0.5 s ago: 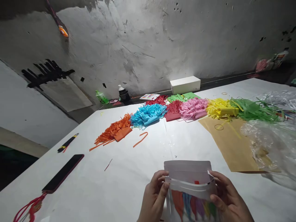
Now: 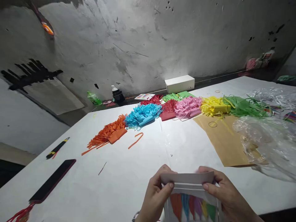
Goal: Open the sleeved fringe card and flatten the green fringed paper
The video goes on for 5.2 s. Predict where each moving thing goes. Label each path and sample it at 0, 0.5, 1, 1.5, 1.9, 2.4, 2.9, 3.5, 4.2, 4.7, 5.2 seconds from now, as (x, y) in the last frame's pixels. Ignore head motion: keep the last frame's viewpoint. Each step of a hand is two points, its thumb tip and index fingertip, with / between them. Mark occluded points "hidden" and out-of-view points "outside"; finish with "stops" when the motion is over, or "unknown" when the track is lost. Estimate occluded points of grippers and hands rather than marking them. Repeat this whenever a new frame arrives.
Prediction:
plastic-sleeved card with colorful tassel print: (191, 207) (190, 210) (191, 203) (191, 206) (191, 204) (191, 206) (191, 207) (193, 207) (201, 211) (203, 209) (198, 208)
left hand: (173, 179)/(175, 175) (175, 183)/(172, 175) (175, 171)/(174, 164) (176, 177)/(175, 180) (179, 176)/(182, 174) (183, 183)/(181, 172) (180, 178)/(177, 176) (183, 179)/(179, 178) (190, 191)/(183, 166) (191, 194)/(179, 159) (181, 180)/(177, 166)
right hand: (202, 181)/(201, 176) (201, 182)/(193, 171) (199, 173)/(192, 165) (201, 181)/(200, 178) (195, 174)/(194, 169) (204, 182)/(195, 180) (198, 187)/(188, 177) (204, 179)/(191, 170) (196, 186)/(190, 188) (198, 183)/(190, 185) unknown

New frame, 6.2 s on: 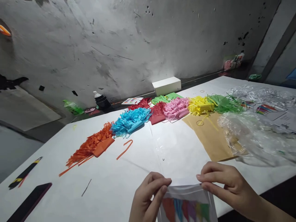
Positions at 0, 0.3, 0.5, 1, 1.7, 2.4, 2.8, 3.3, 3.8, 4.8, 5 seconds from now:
plastic-sleeved card with colorful tassel print: (186, 211) (164, 184) (167, 183) (167, 181) (167, 174) (187, 185) (185, 187) (184, 189) (183, 189) (182, 195) (182, 194)
left hand: (164, 186)/(172, 181) (163, 145)/(163, 150) (168, 146)/(167, 150) (169, 145)/(171, 149) (191, 154)/(193, 159) (224, 155)/(219, 167) (218, 153)/(212, 168) (214, 146)/(211, 164) (211, 144)/(207, 159) (184, 164)/(192, 165) (182, 165)/(190, 169)
right hand: (203, 181)/(196, 182) (168, 192)/(165, 162) (152, 209)/(156, 172) (180, 155)/(176, 149) (238, 154)/(230, 153) (233, 151)/(222, 151) (217, 150)/(214, 149) (216, 147)/(215, 150) (219, 148)/(219, 153) (190, 168)/(193, 167) (189, 168)/(190, 164)

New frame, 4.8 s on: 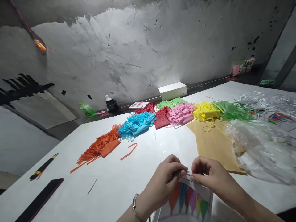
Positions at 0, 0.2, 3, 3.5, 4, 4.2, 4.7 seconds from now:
plastic-sleeved card with colorful tassel print: (184, 205) (185, 204) (146, 100) stops
green fringed tissue paper: hidden hidden (230, 104) (203, 139) (179, 179) (176, 176) (180, 177)
right hand: (191, 177)/(194, 176) (190, 177)/(191, 172) (225, 99)/(227, 96) (223, 150)/(212, 148) (199, 183)/(189, 182) (192, 186)/(180, 182) (189, 169)/(186, 171)

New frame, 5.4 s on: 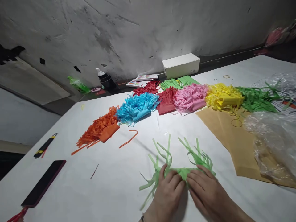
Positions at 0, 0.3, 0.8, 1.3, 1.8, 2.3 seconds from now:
green fringed tissue paper: (184, 175) (187, 178) (185, 175) (183, 179) (185, 179) (182, 181)
left hand: (181, 184)/(186, 184) (174, 182)/(180, 185) (172, 169)/(173, 176) (177, 178)/(181, 183) (170, 178)/(173, 184) (178, 180)/(181, 186)
right hand: (194, 183)/(185, 181) (202, 183)/(194, 183) (198, 168)/(196, 173) (191, 180)/(188, 185) (198, 171)/(196, 178) (187, 180)/(186, 189)

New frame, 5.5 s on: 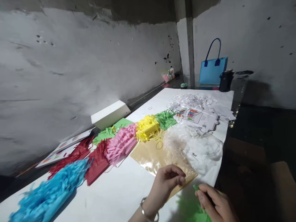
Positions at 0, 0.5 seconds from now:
left hand: (187, 176)/(183, 177) outside

